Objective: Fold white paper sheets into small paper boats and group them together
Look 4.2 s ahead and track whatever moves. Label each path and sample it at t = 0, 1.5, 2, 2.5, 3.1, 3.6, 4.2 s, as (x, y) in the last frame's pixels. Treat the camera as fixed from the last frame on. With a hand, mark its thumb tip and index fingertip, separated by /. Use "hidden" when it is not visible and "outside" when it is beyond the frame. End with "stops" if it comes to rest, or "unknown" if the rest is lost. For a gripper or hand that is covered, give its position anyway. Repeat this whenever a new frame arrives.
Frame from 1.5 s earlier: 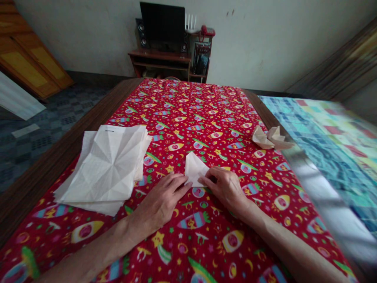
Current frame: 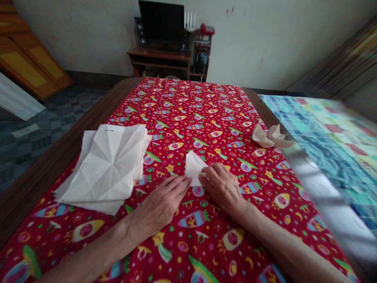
left hand: (179, 197)/(193, 185) (184, 193)/(199, 180) (198, 188)/(201, 173) (192, 171)/(198, 157) (190, 167)/(201, 153) (191, 168)/(198, 156) (195, 167)/(195, 160)
right hand: (203, 176)/(205, 177) (202, 205)/(194, 189) (212, 192)/(209, 192) (211, 181)/(217, 177) (214, 181)/(217, 177) (216, 178)/(219, 183) (213, 171)/(213, 168)

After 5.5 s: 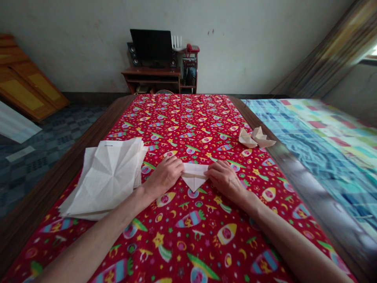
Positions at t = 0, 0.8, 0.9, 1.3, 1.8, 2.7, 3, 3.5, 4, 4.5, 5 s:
folded white paper: (194, 175) (194, 172) (195, 172) (196, 174) (194, 175) (195, 176) (198, 164) (195, 179) (194, 176) stops
left hand: (183, 171)/(182, 175) (199, 194)/(203, 176) (200, 195)/(204, 177) (193, 191)/(199, 178) (178, 174)/(181, 175) (184, 172)/(187, 170) (186, 165)/(188, 167) (182, 189)/(184, 188) (179, 179)/(178, 183) (179, 177)/(178, 180) (199, 195)/(208, 181)
right hand: (208, 173)/(205, 177) (207, 191)/(197, 180) (205, 197)/(198, 179) (211, 195)/(205, 178) (208, 178)/(211, 179) (207, 172)/(207, 170) (212, 165)/(210, 168) (211, 187)/(208, 189) (212, 180)/(214, 186) stops

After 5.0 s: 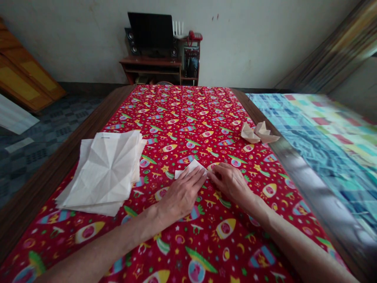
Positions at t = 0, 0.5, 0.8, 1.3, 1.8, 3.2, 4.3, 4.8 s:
left hand: (199, 190)/(209, 176) (205, 196)/(208, 180) (201, 197)/(205, 177) (175, 190)/(180, 175) (179, 177)/(184, 169) (185, 163)/(191, 147) (187, 170)/(197, 163) (188, 173)/(195, 168)
right hand: (210, 173)/(215, 179) (211, 191)/(199, 176) (207, 199)/(204, 175) (212, 189)/(207, 177) (198, 179)/(197, 177) (205, 163)/(201, 162) (206, 173)/(200, 168) (206, 182)/(196, 176)

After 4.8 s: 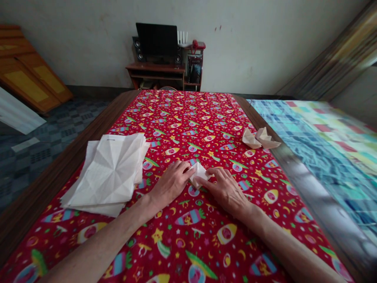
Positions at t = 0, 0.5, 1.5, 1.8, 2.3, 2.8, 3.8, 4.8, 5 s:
left hand: (190, 176)/(196, 172) (193, 183)/(197, 180) (192, 178)/(194, 178) (190, 171)/(187, 175) (190, 170)/(185, 172) (197, 189)/(202, 173) (185, 176)/(187, 174) (194, 170)/(191, 153) (192, 172)/(193, 154)
right hand: (208, 186)/(197, 179) (208, 185)/(200, 179) (204, 180)/(201, 180) (204, 173)/(205, 179) (204, 171)/(207, 176) (203, 171)/(207, 175) (211, 185)/(201, 181) (208, 163)/(203, 170) (204, 171)/(201, 172)

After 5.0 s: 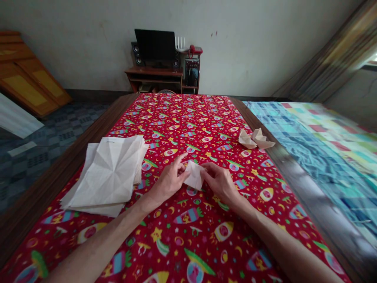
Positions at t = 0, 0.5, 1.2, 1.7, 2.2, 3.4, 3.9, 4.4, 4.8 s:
folded white paper: (195, 175) (193, 177) (193, 177) (191, 172) (191, 172) (191, 171) (191, 171) (188, 172) (187, 172)
left hand: (189, 172)/(190, 155) (185, 187)/(194, 185) (187, 185)/(190, 182) (185, 178)/(185, 181) (183, 175)/(180, 178) (184, 189)/(195, 174) (183, 190)/(191, 177) (179, 181)/(183, 172) (186, 176)/(186, 172)
right hand: (201, 171)/(199, 172) (204, 176)/(200, 179) (204, 184)/(196, 181) (201, 173)/(200, 177) (199, 171)/(202, 176) (198, 174)/(196, 173) (203, 193)/(193, 177) (199, 182)/(193, 179) (193, 175)/(193, 178)

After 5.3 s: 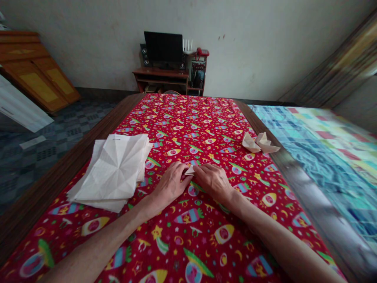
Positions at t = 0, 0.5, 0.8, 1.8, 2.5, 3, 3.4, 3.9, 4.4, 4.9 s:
folded white paper: (190, 171) (192, 176) (193, 177) (193, 177) (193, 178) (193, 177) (191, 171) (193, 178) stops
left hand: (192, 175)/(191, 172) (187, 170)/(189, 162) (187, 174)/(191, 176) (187, 178)/(187, 181) (189, 176)/(183, 179) (185, 176)/(181, 177) (188, 173)/(185, 178) (193, 175)/(192, 178) (189, 179)/(187, 181) (188, 176)/(182, 179)
right hand: (196, 174)/(196, 174) (199, 173)/(195, 172) (201, 176)/(198, 176) (201, 179)/(200, 182) (197, 176)/(202, 179) (200, 177)/(202, 179) (196, 177)/(197, 182) (198, 177)/(196, 176) (198, 180)/(199, 183) (198, 177)/(202, 182)

